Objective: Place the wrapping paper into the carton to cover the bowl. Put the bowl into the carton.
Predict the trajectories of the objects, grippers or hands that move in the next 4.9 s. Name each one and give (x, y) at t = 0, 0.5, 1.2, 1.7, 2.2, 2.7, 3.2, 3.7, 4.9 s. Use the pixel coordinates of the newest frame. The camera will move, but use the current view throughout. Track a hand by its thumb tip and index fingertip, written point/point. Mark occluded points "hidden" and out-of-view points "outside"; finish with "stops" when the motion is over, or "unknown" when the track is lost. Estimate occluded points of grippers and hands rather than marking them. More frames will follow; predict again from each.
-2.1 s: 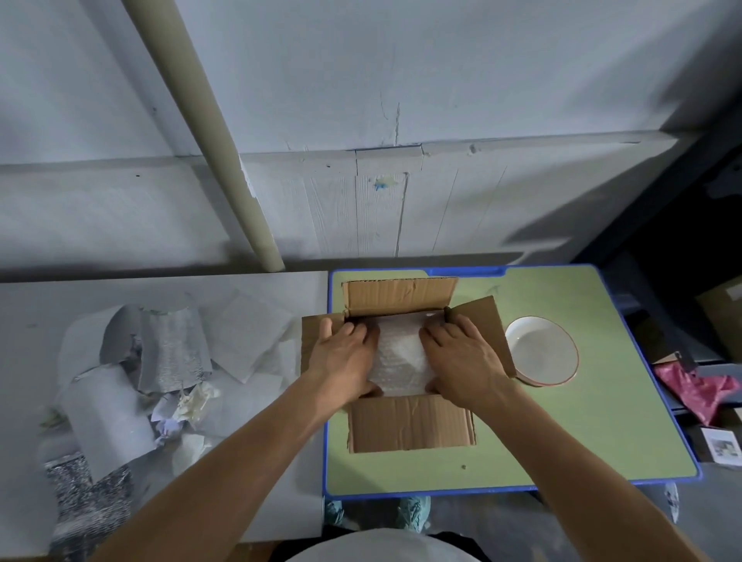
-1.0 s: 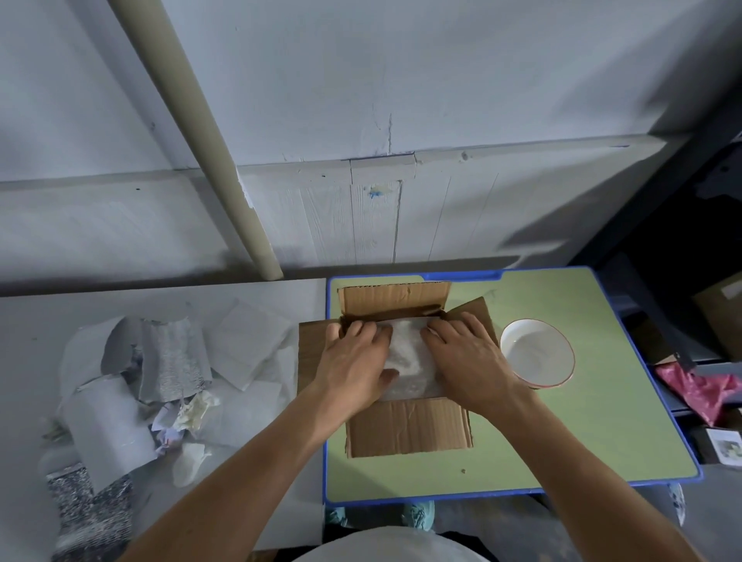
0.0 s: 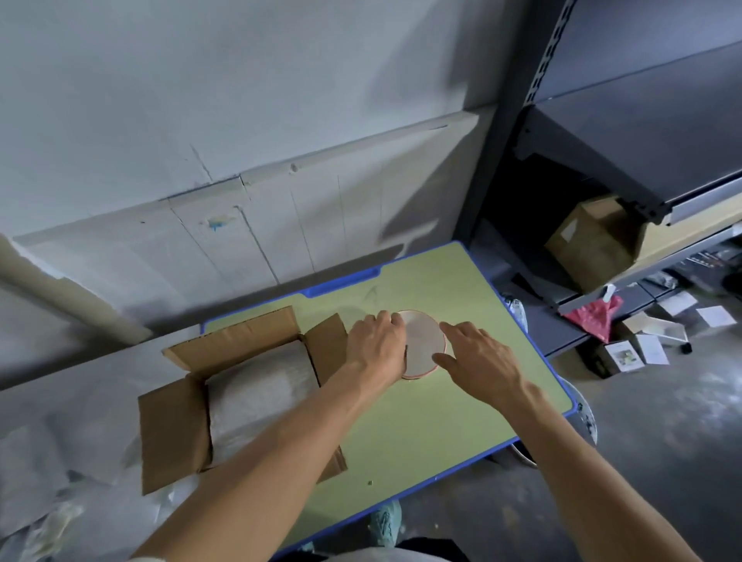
white bowl with red rim: (415, 344) (412, 343) (399, 298) (245, 341) (256, 396) (260, 398) (264, 396) (264, 383) (262, 394)
left hand: (399, 347)/(393, 321) (382, 339)/(378, 322) (347, 298)/(355, 278) (186, 351)/(186, 323) (215, 403)/(207, 388) (217, 399)/(216, 386) (220, 396)/(226, 387) (203, 357)/(214, 372) (210, 371)/(214, 377)
right hand: (435, 354)/(442, 324) (434, 349)/(441, 329) (434, 309)/(429, 272) (285, 333)/(274, 298) (290, 385)/(278, 354) (295, 389)/(288, 358) (293, 396)/(287, 362) (302, 366)/(283, 331) (294, 370)/(273, 345)

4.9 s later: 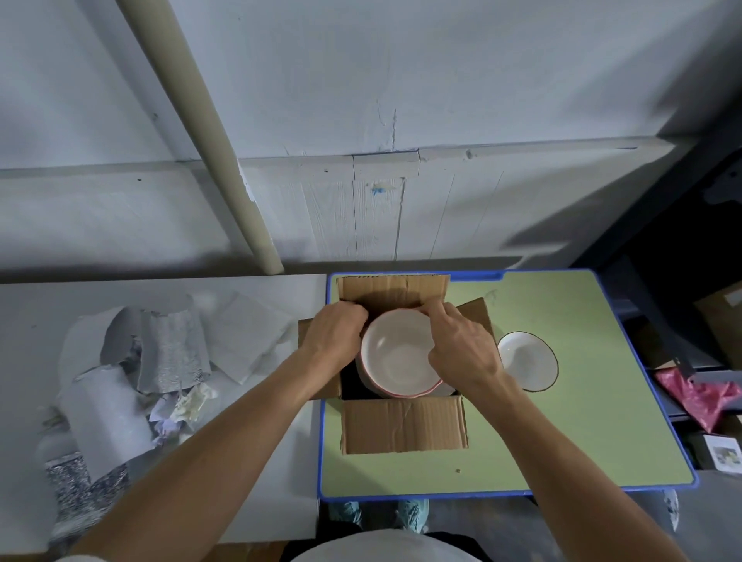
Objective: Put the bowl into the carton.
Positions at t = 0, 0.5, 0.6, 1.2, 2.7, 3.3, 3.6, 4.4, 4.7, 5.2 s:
white bowl with red rim: (403, 353) (394, 353) (394, 355) (395, 355) (393, 360) (392, 362) (415, 333) (437, 330) (434, 326) (433, 320)
white wrapping paper sheet: (373, 386) (373, 386) (373, 386) (373, 386) (373, 386) (373, 386) (373, 386) (390, 356) (389, 355) (393, 359)
left hand: (364, 318)/(363, 324) (355, 319)/(359, 321) (357, 321)/(360, 321) (364, 332)/(367, 331) (381, 383)/(370, 332) (384, 377)/(371, 333) (367, 342)/(375, 318) (373, 389)/(394, 384) (360, 391)/(374, 395) (362, 375)/(377, 382)
right hand: (444, 343)/(428, 314) (430, 345)/(419, 316) (426, 346)/(418, 316) (428, 339)/(423, 329) (428, 348)/(423, 328) (427, 346)/(421, 330) (456, 319)/(446, 290) (482, 319)/(471, 293) (478, 315)/(469, 292) (479, 311)/(470, 284)

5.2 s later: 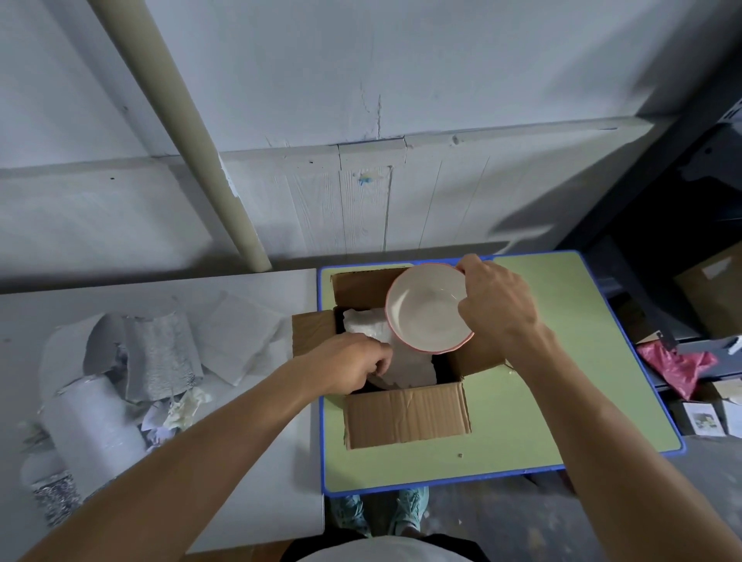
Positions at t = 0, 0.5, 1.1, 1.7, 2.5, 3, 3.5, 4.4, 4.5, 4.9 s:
white bowl with red rim: (430, 308) (400, 330) (394, 347) stops
white wrapping paper sheet: (392, 350) (395, 377) (395, 377) hidden hidden hidden hidden hidden hidden hidden
left hand: (361, 368)/(377, 374) (357, 380)/(383, 368) (368, 393)/(358, 380) (376, 357)/(362, 319) (363, 357)/(360, 328) (370, 367)/(359, 338) (388, 376)/(366, 318) (349, 341)/(347, 321) (358, 346)/(355, 323) (391, 352)/(383, 310)
right hand: (476, 296)/(464, 271) (447, 326)/(446, 310) (433, 342)/(437, 318) (425, 360)/(424, 319) (426, 354)/(423, 324) (409, 365)/(420, 315) (396, 374)/(419, 318) (406, 357)/(426, 327) (409, 355)/(424, 330) (442, 349)/(451, 343)

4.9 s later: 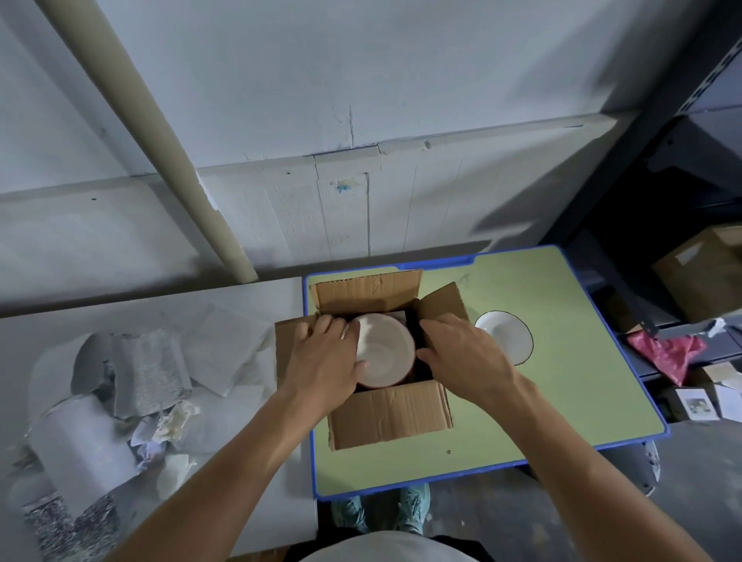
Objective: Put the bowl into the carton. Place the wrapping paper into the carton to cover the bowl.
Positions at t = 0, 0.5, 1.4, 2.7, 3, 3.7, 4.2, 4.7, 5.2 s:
white wrapping paper sheet: (225, 349) (225, 349) (225, 349) (202, 314) (240, 318) (363, 336) (378, 351) (379, 348) (369, 348)
left hand: (370, 352)/(361, 312) (472, 344)/(469, 306) (194, 402)/(184, 380) (197, 348)/(202, 341) (213, 318)/(203, 298) (316, 313)/(322, 297) (371, 359)/(341, 315) (369, 368)/(351, 323) (351, 377)/(344, 319)
right hand: (419, 346)/(427, 340) (490, 328)/(486, 302) (218, 399)/(220, 370) (228, 332)/(230, 332) (265, 312)/(267, 316) (396, 329)/(391, 281) (417, 354)/(406, 338) (420, 362)/(406, 341) (389, 374)/(391, 338)

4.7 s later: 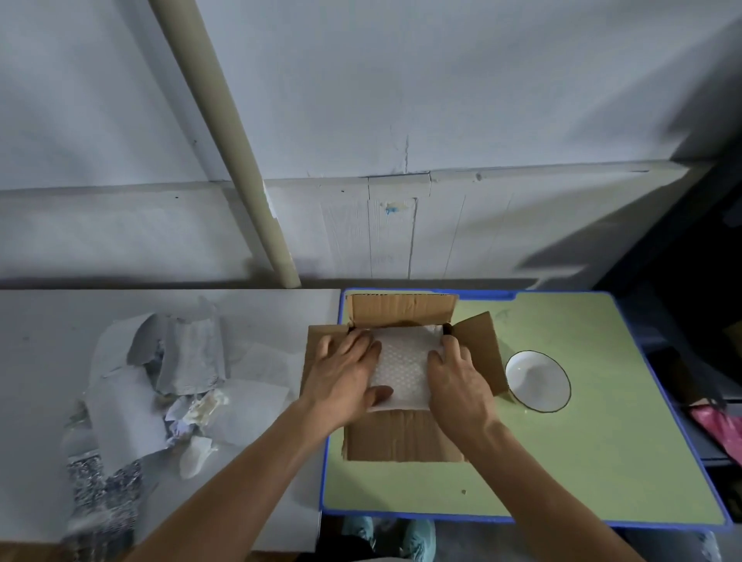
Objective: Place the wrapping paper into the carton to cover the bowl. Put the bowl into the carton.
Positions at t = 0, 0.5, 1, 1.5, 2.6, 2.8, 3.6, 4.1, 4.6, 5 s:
small white bowl with dark rim: (538, 381) (538, 381) (538, 381) (538, 381) (538, 381) (538, 381) (538, 381) (546, 387) (603, 356) (527, 313)
left hand: (392, 385)/(380, 338) (374, 392)/(375, 333) (380, 376)/(376, 333) (377, 379)/(374, 334) (404, 372)/(405, 332) (437, 368)/(443, 325) (531, 392)/(523, 346) (519, 393)/(518, 367) (595, 365)/(567, 344) (502, 313)/(487, 300)
right hand: (445, 388)/(433, 365) (412, 394)/(419, 359) (423, 393)/(421, 349) (436, 384)/(427, 336) (454, 394)/(443, 353) (462, 371)/(454, 346) (582, 404)/(588, 385) (570, 401)/(574, 388) (647, 354)/(629, 331) (566, 303)/(549, 284)

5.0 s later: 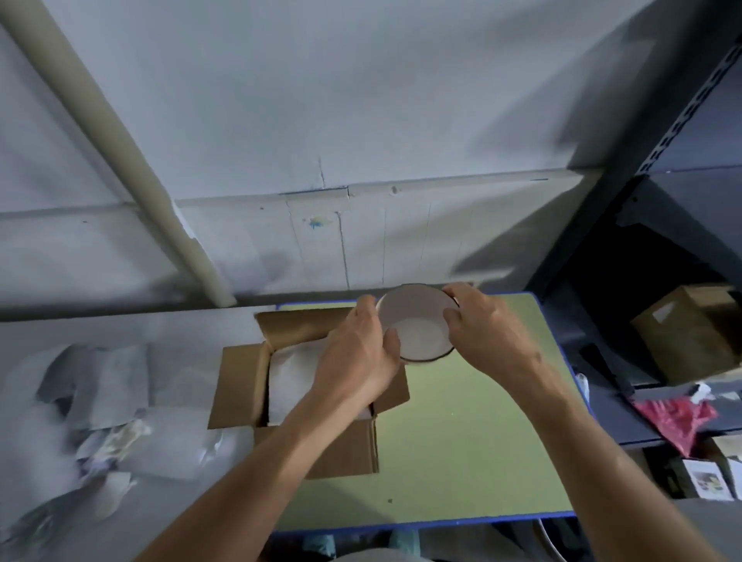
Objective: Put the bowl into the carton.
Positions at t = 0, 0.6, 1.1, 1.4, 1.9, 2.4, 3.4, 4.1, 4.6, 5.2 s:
small white bowl with dark rim: (417, 322) (318, 371) (322, 376) (319, 367) (328, 362) (323, 371) (323, 380) (320, 380) (335, 357) (337, 371)
white wrapping paper sheet: (299, 378) (299, 378) (299, 378) (299, 378) (315, 406) (306, 407) hidden (331, 340) (318, 401) (313, 408)
left hand: (392, 323)/(380, 312) (286, 365)/(285, 344) (285, 385)/(291, 352) (291, 370)/(283, 362) (292, 408)/(308, 390) (271, 413)/(280, 405) (281, 361)/(286, 356) (278, 363)/(275, 365) (295, 377)/(297, 365) (290, 401)/(275, 403)
right hand: (453, 310)/(441, 292) (349, 365)/(345, 346) (347, 377)/(347, 353) (350, 368)/(345, 345) (356, 362)/(351, 335) (350, 373)/(351, 349) (351, 381)/(349, 348) (350, 378)/(343, 336) (369, 360)/(362, 331) (366, 373)/(366, 344)

